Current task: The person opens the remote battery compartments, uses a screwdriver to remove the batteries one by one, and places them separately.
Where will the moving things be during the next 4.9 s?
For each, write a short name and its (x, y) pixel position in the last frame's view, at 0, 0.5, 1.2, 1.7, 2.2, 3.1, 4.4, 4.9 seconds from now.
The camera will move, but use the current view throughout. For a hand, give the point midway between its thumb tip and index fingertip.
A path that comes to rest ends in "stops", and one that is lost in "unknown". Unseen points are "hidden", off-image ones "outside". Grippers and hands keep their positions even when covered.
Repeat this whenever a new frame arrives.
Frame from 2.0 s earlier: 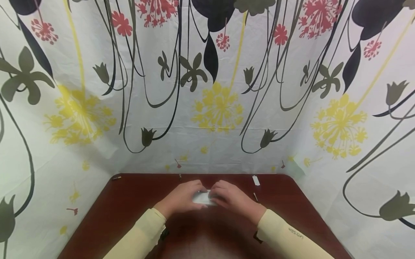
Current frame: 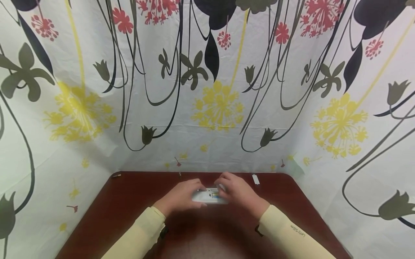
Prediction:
white battery cover: (221, 188) (232, 181) (253, 176) (260, 175) hidden hidden (265, 183) (265, 183)
right hand: (220, 188) (232, 182) (253, 177) (262, 177) (264, 173) (265, 179) (237, 177) (215, 196)

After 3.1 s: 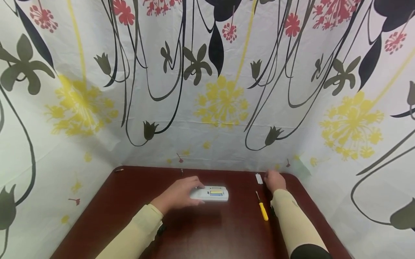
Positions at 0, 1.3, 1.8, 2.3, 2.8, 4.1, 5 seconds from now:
white remote control: (207, 194) (207, 194) (207, 194) (206, 194) (207, 196) (207, 209) (207, 210)
left hand: (208, 197) (209, 197) (211, 197) (211, 197) (210, 199) (207, 209) (206, 212)
right hand: (269, 179) (240, 176) (216, 196) (213, 197) (214, 199) (215, 209) (213, 212)

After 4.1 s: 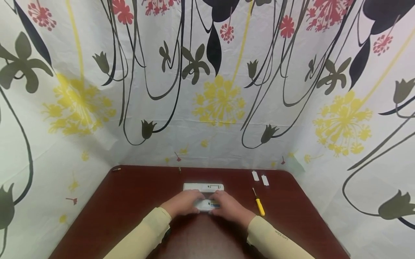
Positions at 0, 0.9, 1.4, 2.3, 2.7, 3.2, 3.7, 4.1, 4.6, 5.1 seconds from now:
right hand: (213, 206) (212, 209) (211, 209) (213, 207) (226, 200) (251, 191) (260, 193) (260, 197) stops

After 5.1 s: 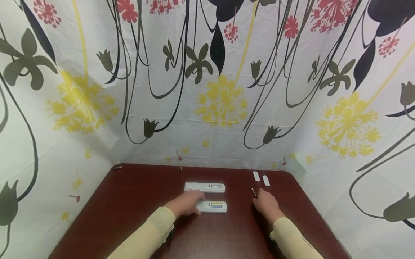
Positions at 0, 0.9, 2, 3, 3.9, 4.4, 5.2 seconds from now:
yellow-handled screwdriver: (259, 201) (245, 196) (236, 203) hidden (237, 202) (236, 199) (234, 195)
blue battery: (217, 206) (217, 206) (217, 206) hidden (217, 205) (212, 200) (204, 193)
right hand: (261, 199) (244, 196) (234, 205) unknown

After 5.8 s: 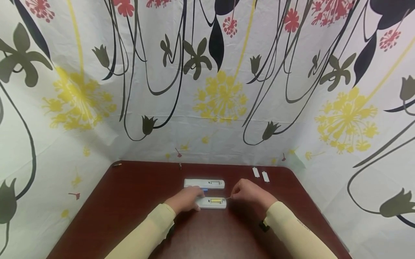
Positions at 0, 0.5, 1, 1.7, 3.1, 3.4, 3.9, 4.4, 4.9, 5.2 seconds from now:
yellow-handled screwdriver: (236, 196) (234, 197) hidden hidden (232, 186) (232, 187) (231, 186) (237, 190) (243, 190) (249, 192)
yellow battery: (216, 200) (216, 200) (216, 201) (216, 200) (217, 190) stops
right hand: (235, 199) (233, 200) (226, 194) (231, 198) (229, 189) (230, 190) (231, 189) (237, 187) (243, 187) (249, 188)

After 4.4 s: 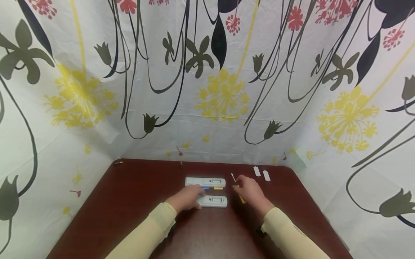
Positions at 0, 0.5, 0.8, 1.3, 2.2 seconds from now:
yellow-handled screwdriver: (239, 189) (244, 189) (250, 191) (255, 191) (265, 194)
right hand: (238, 186) (244, 186) (251, 187) (256, 188) (266, 190)

